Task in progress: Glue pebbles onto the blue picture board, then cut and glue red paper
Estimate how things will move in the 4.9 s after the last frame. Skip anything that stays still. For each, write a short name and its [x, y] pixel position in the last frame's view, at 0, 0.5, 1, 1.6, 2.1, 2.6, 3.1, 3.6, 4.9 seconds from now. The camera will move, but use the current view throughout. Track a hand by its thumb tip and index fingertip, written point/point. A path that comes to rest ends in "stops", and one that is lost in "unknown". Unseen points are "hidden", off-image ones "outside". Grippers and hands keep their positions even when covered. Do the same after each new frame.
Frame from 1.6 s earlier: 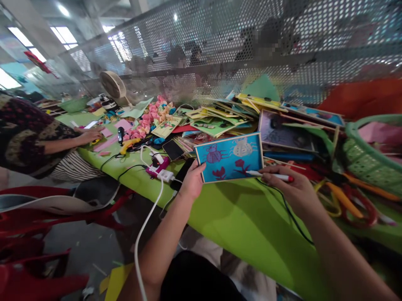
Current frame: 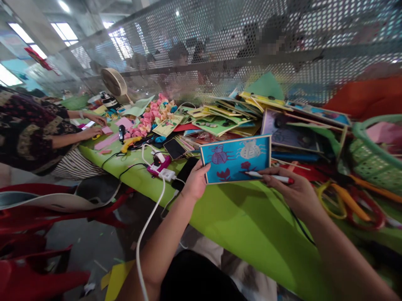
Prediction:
white marker with red end: [269, 176] [267, 177] [266, 178] [265, 178] [266, 178] [269, 177] [271, 177] [272, 177] [324, 163]
right hand: [262, 177]/[259, 175] [260, 178]/[258, 176] [259, 179]/[256, 175] [258, 178]/[255, 175] [258, 179]/[257, 176] [259, 178]/[258, 176] [261, 177]/[260, 175] [262, 176]/[260, 175] [351, 158]/[334, 163]

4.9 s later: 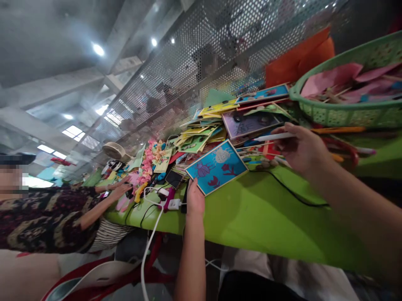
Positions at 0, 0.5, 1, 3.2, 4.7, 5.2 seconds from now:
blue picture board: [217, 167] [218, 168] [218, 169] hidden [246, 207] [246, 207]
white marker with red end: [274, 137] [274, 135] [273, 134] [310, 185] [288, 181] [255, 180]

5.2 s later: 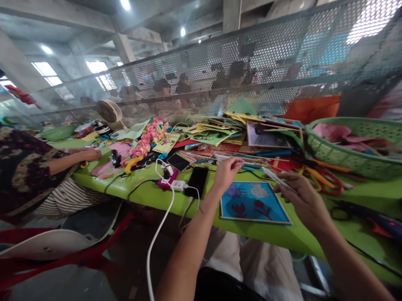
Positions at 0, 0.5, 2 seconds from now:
left hand: [240, 166]/[245, 163] [244, 172]/[249, 169] [259, 181]/[261, 178]
right hand: [280, 185]/[278, 178] [272, 177]/[269, 176] [275, 178]/[280, 185]

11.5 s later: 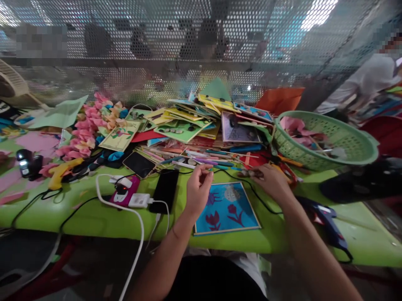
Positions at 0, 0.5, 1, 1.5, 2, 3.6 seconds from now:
small white pebble: hidden hidden [228, 183] [229, 185] [221, 177] [207, 186]
left hand: [213, 172]/[211, 169] [226, 181]/[228, 175] [230, 183]/[230, 177] [234, 186]/[232, 179] [226, 179]/[223, 175] [208, 188]/[209, 185]
right hand: [253, 175]/[252, 173] [252, 175]/[246, 174] [231, 186]/[229, 178] [236, 185]/[235, 183] [238, 187]/[238, 185] [294, 186]/[301, 181]

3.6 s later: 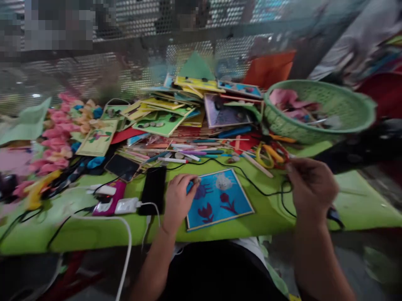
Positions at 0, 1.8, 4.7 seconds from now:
dark blue glue gun: [334, 215] [259, 194] [250, 195]
right hand: [288, 167]/[295, 161] [255, 205]/[254, 201] [246, 206]/[252, 208]

